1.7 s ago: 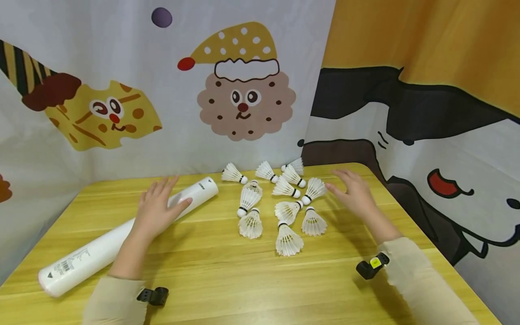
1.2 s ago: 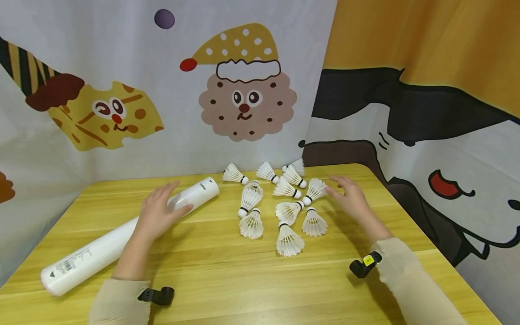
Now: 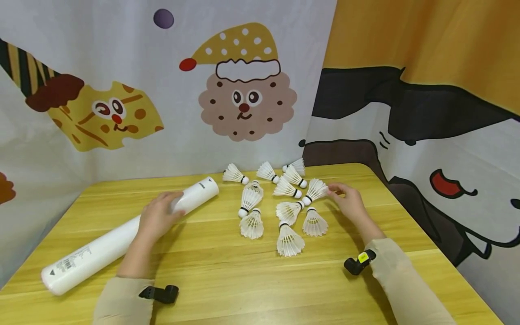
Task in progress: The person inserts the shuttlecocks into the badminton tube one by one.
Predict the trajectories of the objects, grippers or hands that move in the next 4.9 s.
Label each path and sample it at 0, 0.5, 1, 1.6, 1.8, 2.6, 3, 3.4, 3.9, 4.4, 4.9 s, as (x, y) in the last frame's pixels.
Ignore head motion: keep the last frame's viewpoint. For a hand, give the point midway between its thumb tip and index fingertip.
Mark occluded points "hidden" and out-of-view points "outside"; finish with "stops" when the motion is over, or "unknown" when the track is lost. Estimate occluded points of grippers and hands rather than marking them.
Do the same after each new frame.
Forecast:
white badminton tube: (136, 233) (135, 232) (134, 231) (138, 223) (141, 223) (150, 224) (151, 227) (155, 228) (158, 229) stops
white feather shuttlecock: (315, 190) (316, 193) (320, 193) (322, 188) (320, 184) (314, 177) (304, 178) (291, 181) (278, 182) (267, 187) (258, 192)
left hand: (183, 202) (182, 204) (182, 204) (185, 200) (187, 202) (193, 210) (194, 216) (196, 218) (199, 221) stops
right hand: (330, 189) (331, 192) (336, 192) (338, 187) (338, 185) (335, 180) (324, 182) (310, 183) (295, 187) (284, 191) (273, 196)

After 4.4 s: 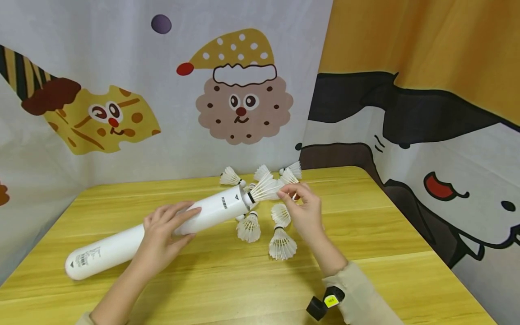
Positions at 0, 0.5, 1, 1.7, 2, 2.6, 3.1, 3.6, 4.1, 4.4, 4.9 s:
white feather shuttlecock: (264, 190) (255, 195) (250, 198) (248, 201) (247, 202) hidden hidden hidden hidden hidden hidden
right hand: (281, 194) (270, 199) (260, 205) (250, 210) (249, 211) (247, 212) (253, 207) (275, 208) (302, 210) (311, 213) (319, 217)

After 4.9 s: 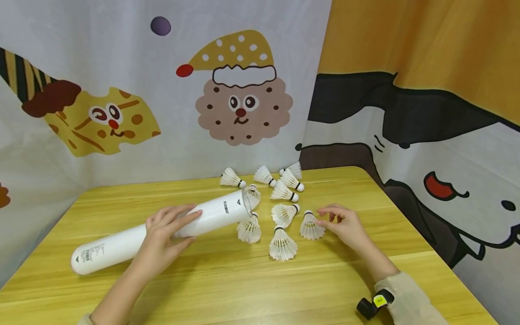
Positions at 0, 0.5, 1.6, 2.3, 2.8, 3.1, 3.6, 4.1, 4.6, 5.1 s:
white feather shuttlecock: (311, 226) (309, 222) (298, 212) (272, 209) (257, 210) (254, 209) (250, 209) hidden hidden hidden
right hand: (319, 218) (320, 221) (312, 203) (286, 198) (269, 197) (260, 199) (249, 203) (248, 205) (257, 201) (279, 201)

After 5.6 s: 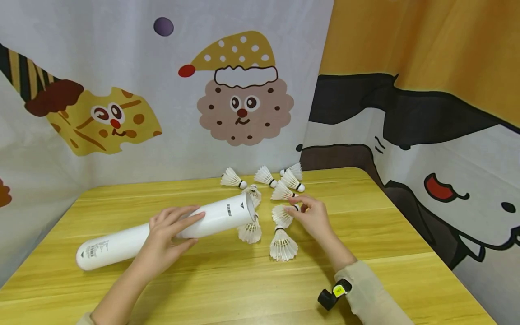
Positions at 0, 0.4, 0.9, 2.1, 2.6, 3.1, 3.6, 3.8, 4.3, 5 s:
white feather shuttlecock: (283, 215) (283, 215) (283, 216) (300, 208) (287, 206) (271, 208) (263, 212) (261, 212) (258, 213) (254, 213)
right hand: (288, 205) (288, 209) (289, 212) (305, 193) (295, 188) (280, 189) (268, 194) (267, 197) (263, 204) (251, 209)

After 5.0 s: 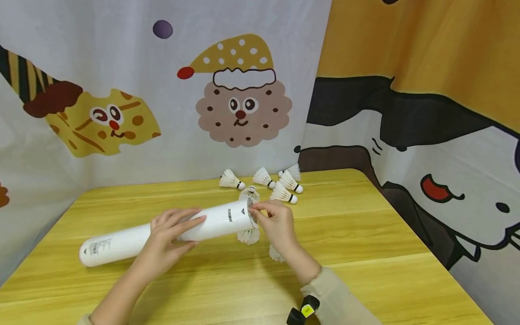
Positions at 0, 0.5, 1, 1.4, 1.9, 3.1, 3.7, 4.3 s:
white feather shuttlecock: (276, 253) (276, 253) (276, 253) (276, 253) (276, 253) (284, 234) (277, 214) (262, 212)
right hand: (250, 210) (249, 212) (259, 209) (275, 225) (283, 238) (292, 222) (293, 202) (276, 198)

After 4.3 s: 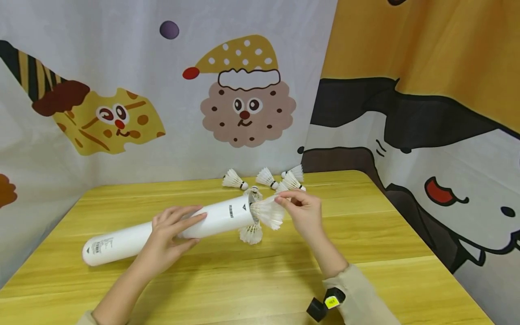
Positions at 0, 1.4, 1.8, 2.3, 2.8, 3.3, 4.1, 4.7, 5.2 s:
white feather shuttlecock: (257, 199) (257, 199) (257, 199) (257, 199) (257, 199) (257, 199) (259, 201) (265, 202) (271, 190)
right hand: (279, 199) (252, 209) (266, 199) (285, 189) (270, 197) (261, 202) (263, 206) (273, 201) (286, 193)

